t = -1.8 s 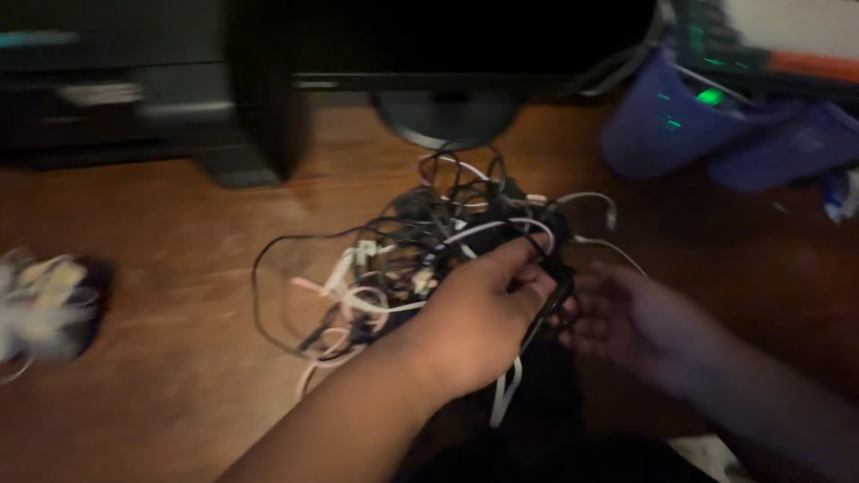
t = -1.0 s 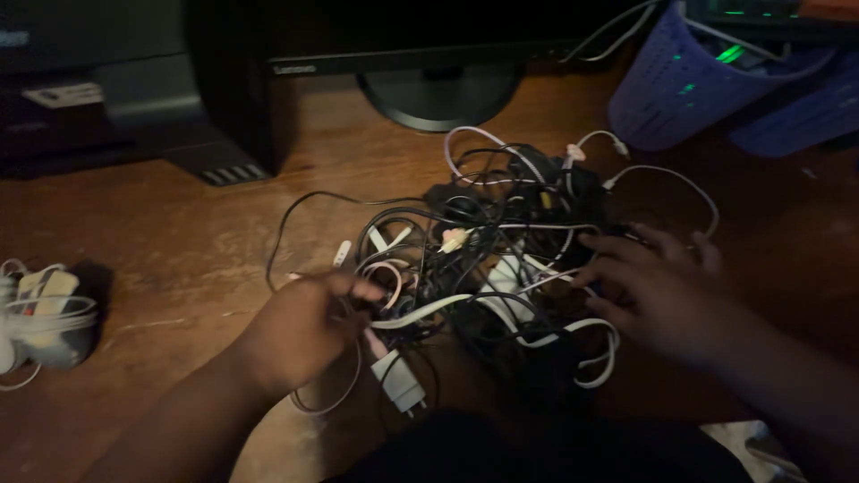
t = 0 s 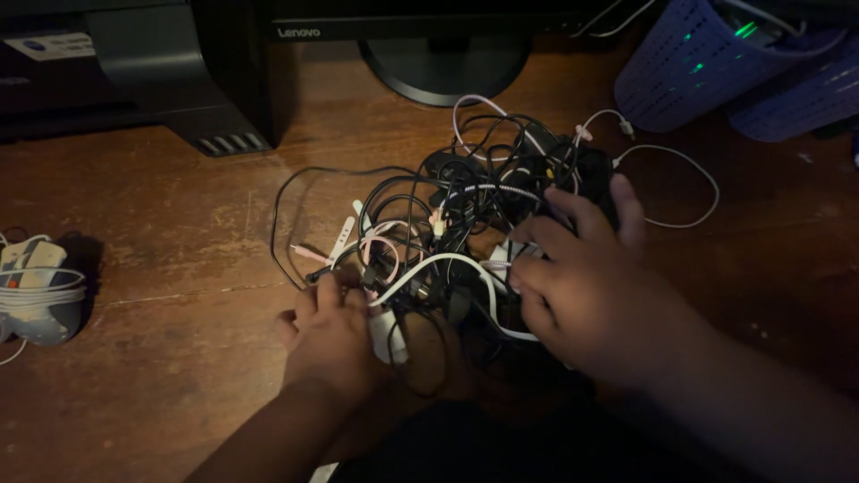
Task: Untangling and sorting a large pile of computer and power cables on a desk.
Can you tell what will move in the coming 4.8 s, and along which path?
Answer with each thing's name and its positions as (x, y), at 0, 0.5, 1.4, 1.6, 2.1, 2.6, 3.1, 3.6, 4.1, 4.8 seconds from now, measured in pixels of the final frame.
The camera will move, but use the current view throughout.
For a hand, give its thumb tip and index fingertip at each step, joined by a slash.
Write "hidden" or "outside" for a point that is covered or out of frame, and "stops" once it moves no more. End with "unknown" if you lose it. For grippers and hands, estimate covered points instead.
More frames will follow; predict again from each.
tangled pile of cables: (483, 235) (507, 204) (507, 204) (507, 204) (507, 204) (507, 204) (507, 204) (507, 204) (481, 205) (507, 224)
pink cable with white charger: (381, 315) (384, 262) (603, 147) (581, 156) (484, 217) (544, 160) (527, 101) (406, 129) (246, 231) (313, 271)
flat white cable: (450, 259) (437, 229) (416, 180) (456, 260) (456, 260) (456, 260) (456, 260) (456, 260) (456, 260) (435, 201)
left hand: (396, 368)/(357, 298) (459, 256)/(461, 263) (304, 225)/(315, 223) (363, 239)/(348, 170) (455, 258)/(443, 271) (421, 225)/(418, 245) (417, 176)/(432, 189) (421, 165)/(364, 149) (282, 251)/(291, 266) (330, 311)/(298, 247)
right hand: (526, 299)/(519, 289) (443, 349)/(419, 242) (763, 108)/(717, 126) (702, 96)/(647, 132) (557, 197)/(530, 200) (692, 132)/(658, 138) (595, 262)/(575, 226) (468, 256)/(467, 220) (479, 287)/(470, 254) (552, 238)/(543, 219)

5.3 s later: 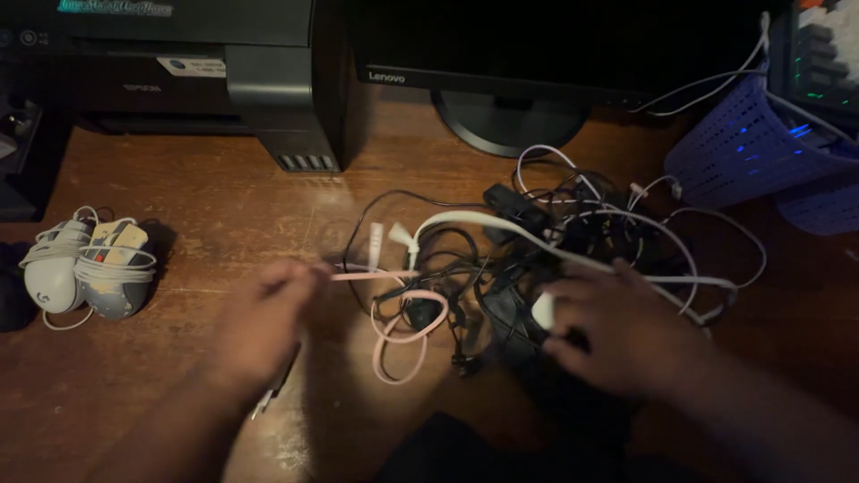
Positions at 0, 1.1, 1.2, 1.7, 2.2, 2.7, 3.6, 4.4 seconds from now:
pink cable with white charger: (369, 278) (410, 313) (410, 311) (397, 302) (408, 304) (372, 252) (374, 233) (280, 225)
black power cord with plug: (424, 309) (404, 321) (398, 314) (444, 282) (484, 315) (470, 295) (487, 326) (486, 316)
left hand: (315, 277)/(327, 288) (419, 342)/(396, 260) (414, 334)/(384, 273) (405, 302)/(419, 287) (403, 279)/(449, 293) (292, 207)/(407, 234) (326, 193)/(445, 263) (15, 164)/(98, 201)
right hand: (553, 358)/(557, 340) (551, 385)/(539, 376) (542, 385)/(538, 376) (492, 339)/(490, 269) (495, 297)/(506, 286) (501, 312)/(552, 315) (504, 364)/(487, 310) (535, 372)/(533, 330)

